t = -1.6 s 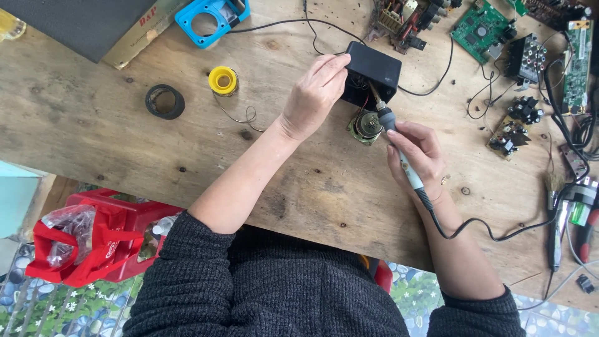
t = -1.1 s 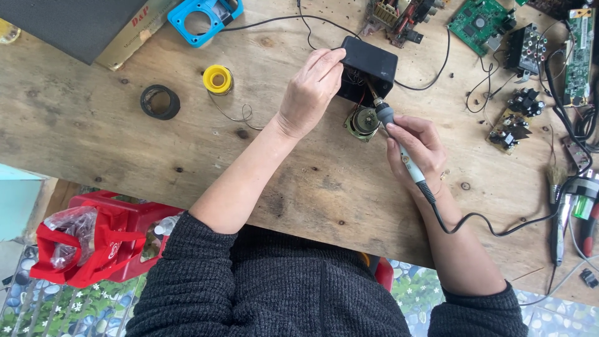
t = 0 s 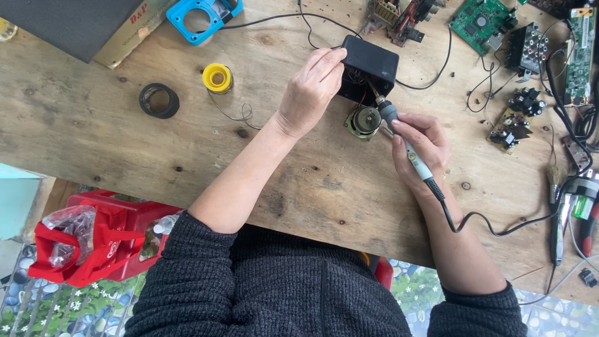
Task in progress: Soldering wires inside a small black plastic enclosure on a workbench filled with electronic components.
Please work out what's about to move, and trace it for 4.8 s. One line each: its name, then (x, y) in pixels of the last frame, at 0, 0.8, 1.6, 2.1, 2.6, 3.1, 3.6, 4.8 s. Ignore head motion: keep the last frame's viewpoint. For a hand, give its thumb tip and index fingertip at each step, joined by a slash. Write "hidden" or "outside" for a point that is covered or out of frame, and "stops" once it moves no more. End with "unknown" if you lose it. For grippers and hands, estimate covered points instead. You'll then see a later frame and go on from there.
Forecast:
soldering iron: (402, 140) (395, 136) (418, 137) (443, 118) (351, 105) stops
black plastic enclosure: (369, 68) (365, 70) (360, 74) (360, 77) (356, 74) (361, 71) (354, 81) (353, 83)
left hand: (338, 61)/(341, 68) (337, 63)/(340, 67) (331, 72)/(336, 73) (335, 75)/(338, 76) (336, 68)/(338, 66) (328, 61)/(333, 66) stops
right hand: (398, 131)/(394, 123) (400, 125)/(396, 119) (431, 128)/(441, 114) (477, 111)/(455, 112) (414, 60)/(406, 50) (379, 47)/(361, 47) (364, 57)/(354, 53) (366, 56)/(357, 53)

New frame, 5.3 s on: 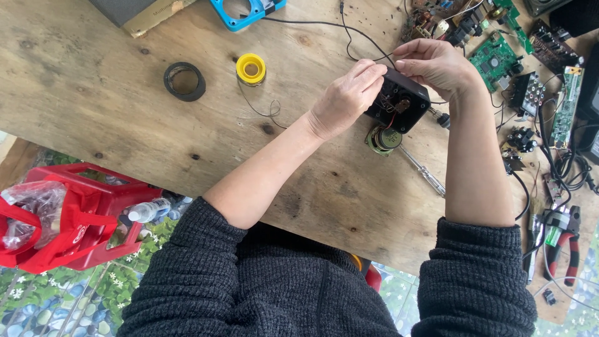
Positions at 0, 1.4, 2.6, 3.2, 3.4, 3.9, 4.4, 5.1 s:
black plastic enclosure: (400, 101) (397, 102) (399, 102) (399, 101) (393, 96) (389, 94) (389, 94) (394, 95)
thin black cable: (345, 26) (344, 23) (346, 16) stops
left hand: (375, 73)/(382, 78) (372, 72)/(376, 82) (371, 72)/(376, 81) (375, 81)/(379, 86) (375, 81)/(379, 85) (374, 78)/(374, 92) stops
right hand: (396, 67)/(395, 55) (402, 76)/(390, 58) (399, 71)/(390, 64) (401, 115)/(404, 109) (392, 105)/(397, 107) (383, 103)/(394, 115) (382, 98)/(396, 112) (396, 98)/(402, 106)

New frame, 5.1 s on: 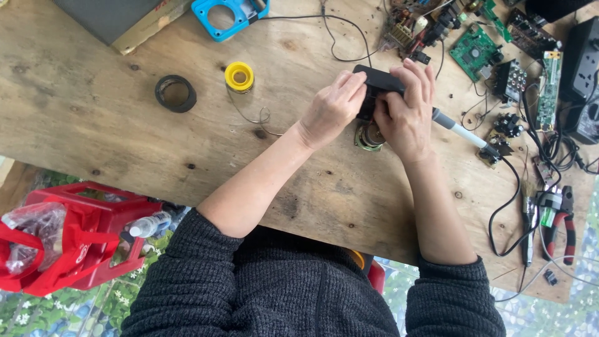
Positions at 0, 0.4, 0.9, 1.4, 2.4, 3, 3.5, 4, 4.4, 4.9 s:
left hand: (356, 81)/(360, 91) (356, 83)/(359, 89) (357, 84)/(358, 89) (357, 86)/(357, 92) (359, 87)/(359, 88) (356, 83)/(358, 88) (349, 80)/(352, 90) (353, 77)/(355, 77) (300, 61)/(306, 66) (305, 81)/(349, 41)
right hand: (380, 95)/(386, 102) (386, 100)/(386, 106) (383, 103)/(379, 103) (378, 100)/(379, 107) (392, 104)/(395, 99) (383, 99)/(382, 101) (390, 104)/(388, 108) (391, 103)/(390, 104) (389, 103)/(389, 108) (397, 104)/(396, 104)

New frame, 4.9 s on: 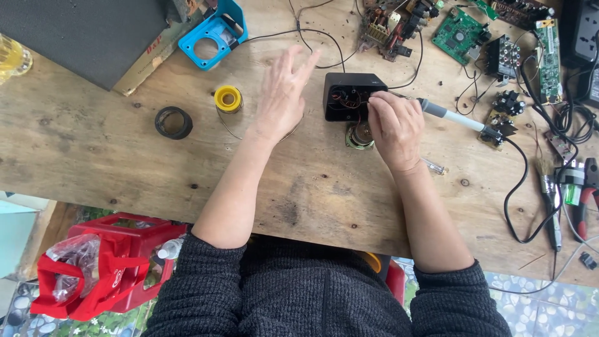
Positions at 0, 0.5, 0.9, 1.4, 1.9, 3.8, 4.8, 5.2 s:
left hand: (286, 92)/(317, 49) (338, 112)/(345, 82) (342, 122)/(343, 89) (342, 124)/(344, 90) (342, 123)/(344, 89) (340, 123)/(342, 89) (338, 123)/(344, 87) (355, 114)/(356, 102)
right hand: (372, 100)/(370, 101) (377, 99)/(375, 97) (375, 100)/(374, 98) (364, 105)/(360, 103) (361, 114)/(351, 104) (356, 106)/(363, 112) (376, 104)/(371, 105) (374, 102)/(370, 99)

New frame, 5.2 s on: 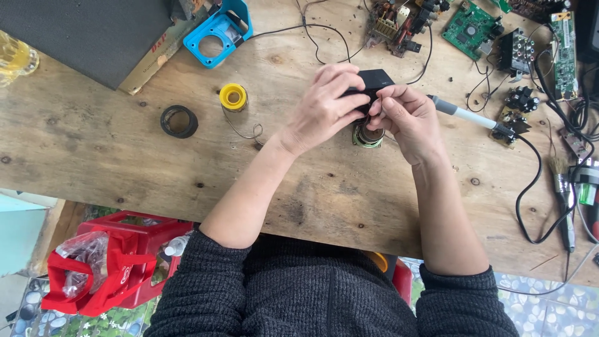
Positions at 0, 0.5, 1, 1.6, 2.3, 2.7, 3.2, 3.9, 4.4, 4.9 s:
thin red and black wires: (373, 103) (360, 107) (358, 102) (364, 100) (371, 106) (371, 107) (368, 99) (368, 99) (370, 96) (371, 94)
left hand: (364, 113)/(366, 100) (365, 105)/(365, 105) (367, 101)/(372, 100) (373, 104)/(377, 102) (373, 112)/(376, 110) (369, 113)/(372, 112) (361, 104)/(364, 104) (359, 108)/(362, 105) (346, 108)/(366, 84) (344, 108)/(366, 82)
right hand: (385, 100)/(380, 97) (368, 116)/(372, 102) (368, 112)/(372, 92) (370, 111)/(370, 101) (373, 110)/(371, 105) (374, 110)/(370, 113) (371, 108)/(372, 110) (376, 108)/(375, 103) (381, 106)/(381, 102) (381, 101)/(380, 100)

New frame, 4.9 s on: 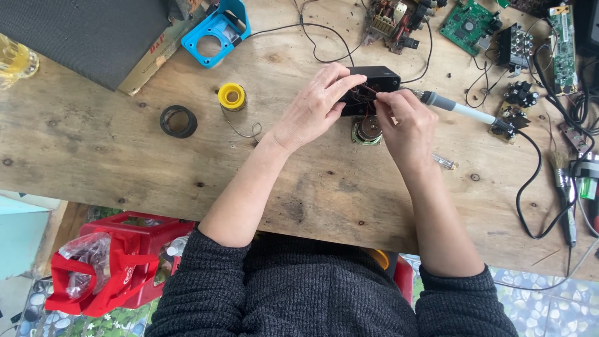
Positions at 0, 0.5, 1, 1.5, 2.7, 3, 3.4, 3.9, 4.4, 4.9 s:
thin red and black wires: (368, 92) (371, 97) (366, 102) (369, 98) (369, 95) (369, 96) (369, 97) (367, 102) stops
left hand: (341, 106)/(363, 80) (348, 100)/(362, 85) (365, 102)/(372, 93) (359, 93)/(363, 92) (364, 88)/(356, 92) (364, 89)/(357, 91) (363, 92)/(361, 92) (363, 94)/(363, 92) (365, 101)/(363, 100) (361, 101)/(365, 102)
right hand: (378, 99)/(377, 97) (383, 105)/(382, 97) (370, 103)/(367, 99) (382, 106)/(375, 99) (389, 99)/(385, 106) (388, 101)/(401, 78) (390, 99)/(380, 90) (373, 108)/(369, 100) stops

